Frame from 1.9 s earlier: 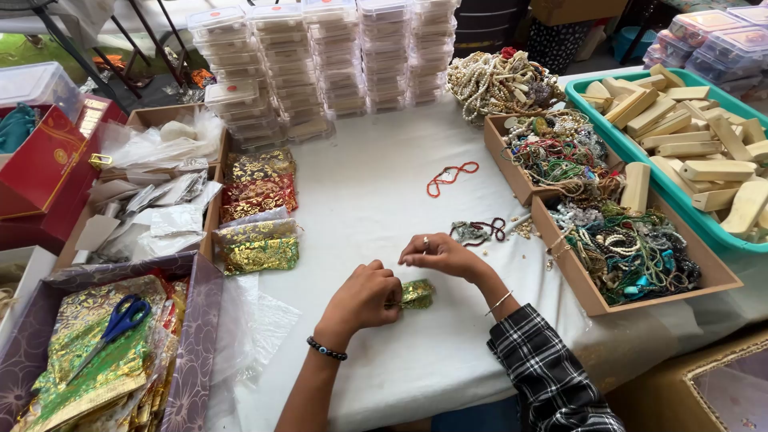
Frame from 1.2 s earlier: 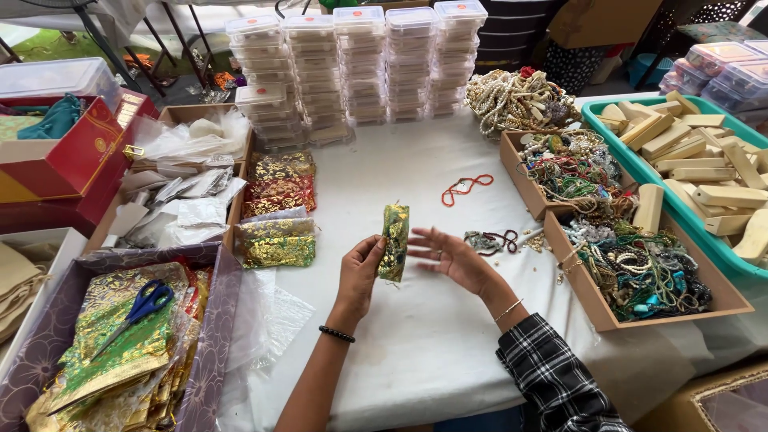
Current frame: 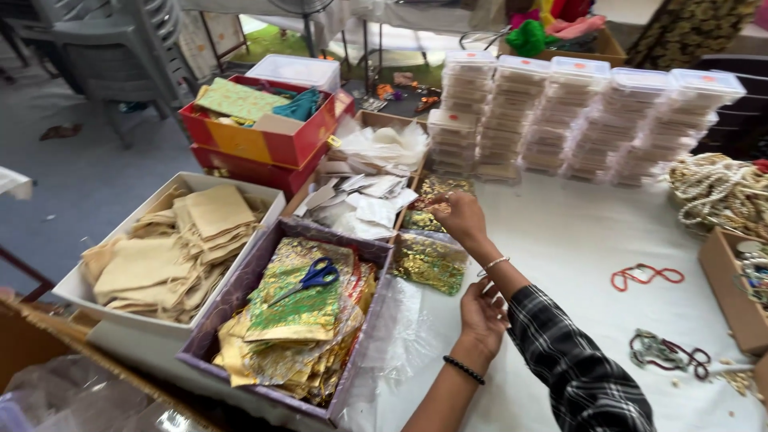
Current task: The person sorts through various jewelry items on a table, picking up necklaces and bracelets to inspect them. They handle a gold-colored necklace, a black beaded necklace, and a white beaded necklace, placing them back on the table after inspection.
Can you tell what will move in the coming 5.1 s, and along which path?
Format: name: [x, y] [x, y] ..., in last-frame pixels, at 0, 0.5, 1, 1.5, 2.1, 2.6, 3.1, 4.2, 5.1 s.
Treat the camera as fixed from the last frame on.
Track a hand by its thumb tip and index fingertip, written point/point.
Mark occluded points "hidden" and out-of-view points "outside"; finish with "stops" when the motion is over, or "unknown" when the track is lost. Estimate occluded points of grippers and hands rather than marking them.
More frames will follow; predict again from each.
green and gold pouch: [294, 302] [288, 311] [504, 331] [474, 240] [506, 284] [499, 287] [502, 296] [506, 298] [502, 289]
red bead necklace: [646, 276] [646, 276] [646, 276] [646, 276] [646, 276] [646, 276] [646, 276] [646, 276] [574, 293]
dark and grey bead strands: [667, 354] [667, 354] [667, 354] [674, 359] [621, 304] [573, 307] [548, 314] [530, 309] [530, 309]
left hand: [484, 281]/[490, 278] [476, 283]/[483, 279] [470, 269]/[495, 265] [458, 259]/[449, 251] [529, 317]/[523, 312] [527, 310]/[525, 314] [526, 310]/[527, 312] [520, 301]/[518, 297] [515, 288]/[514, 289]
right hand: [431, 211]/[433, 203] [333, 313]/[324, 311] [510, 263]/[504, 258] [581, 315]/[635, 300] [616, 296]/[615, 278] [582, 301]/[573, 294] [560, 298]/[553, 290] [559, 315]/[558, 303] [579, 290]/[571, 279]

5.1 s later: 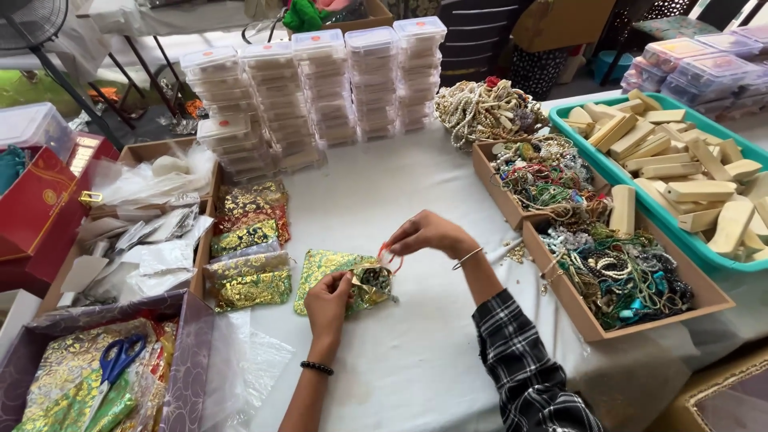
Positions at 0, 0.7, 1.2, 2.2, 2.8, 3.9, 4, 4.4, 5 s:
green and gold pouch: [342, 280] [339, 281] [344, 282] [378, 270] [364, 254] [373, 272] [377, 287] [367, 248] [368, 272]
left hand: [349, 274]/[351, 274] [354, 273]/[354, 269] [373, 312]/[373, 268] [367, 280]/[378, 271] [340, 267]/[341, 262] [349, 272]/[360, 276] [353, 273]/[366, 275] [335, 271]/[342, 265] [343, 291]/[345, 268]
right hand: [396, 251]/[388, 243] [368, 283]/[361, 277] [390, 262]/[391, 254] [390, 243]/[387, 254] [408, 235]/[401, 248] [405, 254]/[394, 250] [409, 249]/[399, 251] [407, 253]/[392, 256] [401, 290]/[392, 286]

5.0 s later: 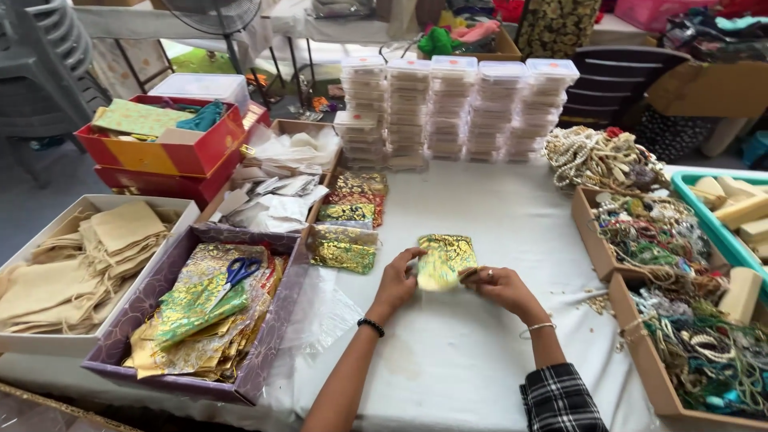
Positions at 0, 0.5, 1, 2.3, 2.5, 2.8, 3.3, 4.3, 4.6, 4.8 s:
green and gold pouch: [445, 260] [455, 262] [456, 260] [468, 261] [468, 261] [467, 260] [466, 278] [440, 292] [441, 282] [434, 279]
left hand: [419, 270]/[426, 251] [441, 288]/[437, 285] [453, 299]/[446, 286] [451, 282]/[447, 262] [456, 291]/[451, 277] [446, 280]/[450, 278] [446, 265]/[448, 262] [458, 285]/[464, 288] [456, 273]/[456, 272] [454, 277]/[451, 266]
right hand: [471, 286]/[463, 280] [480, 296]/[470, 284] [475, 289]/[471, 275] [480, 279]/[481, 272] [488, 279]/[475, 275] [470, 292]/[472, 276] [471, 277]/[468, 280] [476, 268]/[472, 264] [490, 255]/[486, 256] [488, 247]/[487, 243]

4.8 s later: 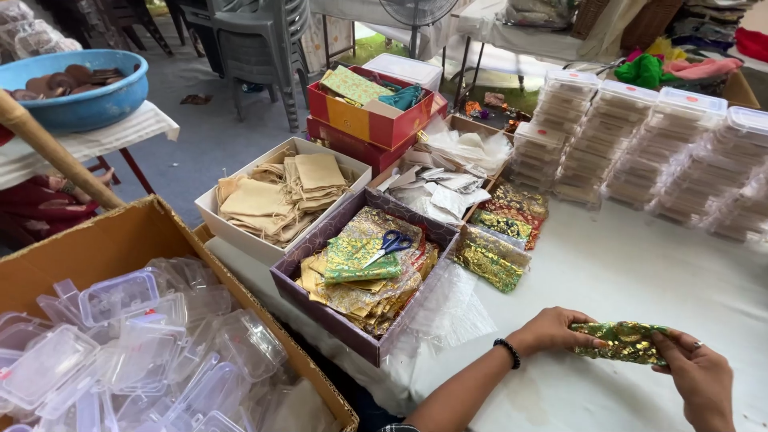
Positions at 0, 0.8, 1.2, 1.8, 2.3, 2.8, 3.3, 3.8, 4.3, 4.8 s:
green and gold pouch: [619, 342] [572, 192] [536, 209] stops
black beaded necklace: hidden hidden hidden hidden hidden hidden [627, 412] [639, 410] [593, 342] [573, 331]
tangled bunch of necklaces: hidden hidden hidden outside outside [748, 399] [739, 408] [729, 389] [753, 396] [753, 396]
left hand: [601, 345]/[598, 332] [600, 356]/[600, 340] [594, 356]/[598, 331] [582, 348]/[597, 311] [590, 350]/[593, 319] [595, 360]/[604, 331] [596, 363]/[604, 331] [613, 430]/[628, 399] [574, 302]/[574, 301] [539, 306]/[541, 293]
right hand: [658, 334]/[656, 328] [558, 208]/[553, 202] [566, 217]/[567, 214] outside outside outside outside outside [622, 382]/[622, 375] [653, 361]/[652, 352]

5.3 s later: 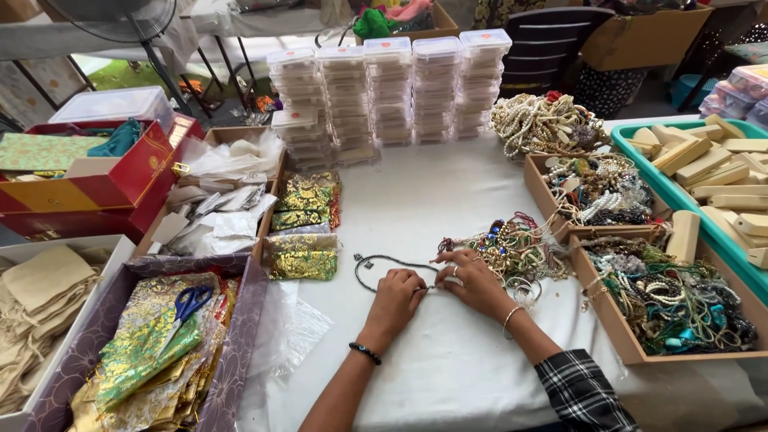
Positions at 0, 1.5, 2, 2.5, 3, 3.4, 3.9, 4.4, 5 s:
black beaded necklace: [390, 271] [423, 278] [429, 294] [404, 274] [378, 273] [358, 273] stops
gold necklace with blue drops: hidden hidden hidden hidden hidden hidden [498, 248] [491, 256] [434, 276]
tangled bunch of necklaces: [506, 250] [506, 250] [506, 250] [506, 250] [506, 250] [506, 250] [491, 262] stops
left hand: [423, 292]/[423, 286] [387, 258]/[422, 275] [411, 270]/[429, 276] [407, 277]/[404, 265] [382, 274]/[367, 273] [456, 311]/[449, 277] [437, 285]/[438, 290] [430, 281]/[423, 286] [429, 281]/[426, 275]
right hand: [441, 287]/[440, 282] [440, 285]/[442, 278] [446, 286]/[446, 278] [450, 268]/[450, 263] [464, 283]/[466, 277] [459, 279]/[458, 282] [507, 243]/[501, 237] [479, 273]/[491, 267] [456, 288]/[445, 271]

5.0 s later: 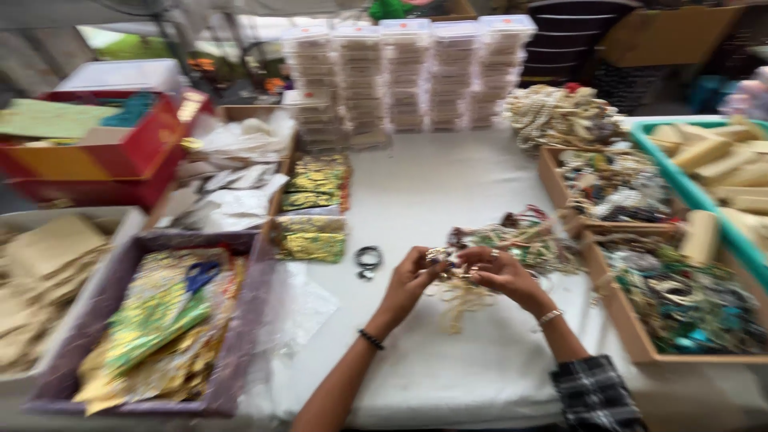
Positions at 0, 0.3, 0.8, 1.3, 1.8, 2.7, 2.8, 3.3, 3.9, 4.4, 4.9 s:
gold necklace with blue drops: [448, 263] [438, 275] [382, 250] [436, 308] [439, 323] [444, 285] [450, 269] [462, 310] [458, 254] [455, 272] [455, 300]
tangled bunch of necklaces: [510, 248] [510, 248] [533, 255] [547, 230] stops
left hand: [443, 266]/[440, 261] [433, 266]/[429, 256] [338, 235]/[350, 243] [426, 260]/[430, 286] [386, 240]/[371, 251] [411, 280]/[409, 273] [416, 270]/[410, 264] [426, 308]/[422, 307] [416, 266]/[409, 268] [409, 264]/[401, 266] [408, 294]/[400, 302]
right hand: [470, 275]/[459, 258] [447, 291]/[439, 268] [437, 315]/[424, 293] [506, 235]/[503, 221] [488, 240]/[483, 235] [484, 289]/[480, 285] [492, 275]/[484, 269] [516, 295]/[508, 290] [514, 248]/[512, 241] [516, 257]/[512, 249] [523, 282]/[519, 278]

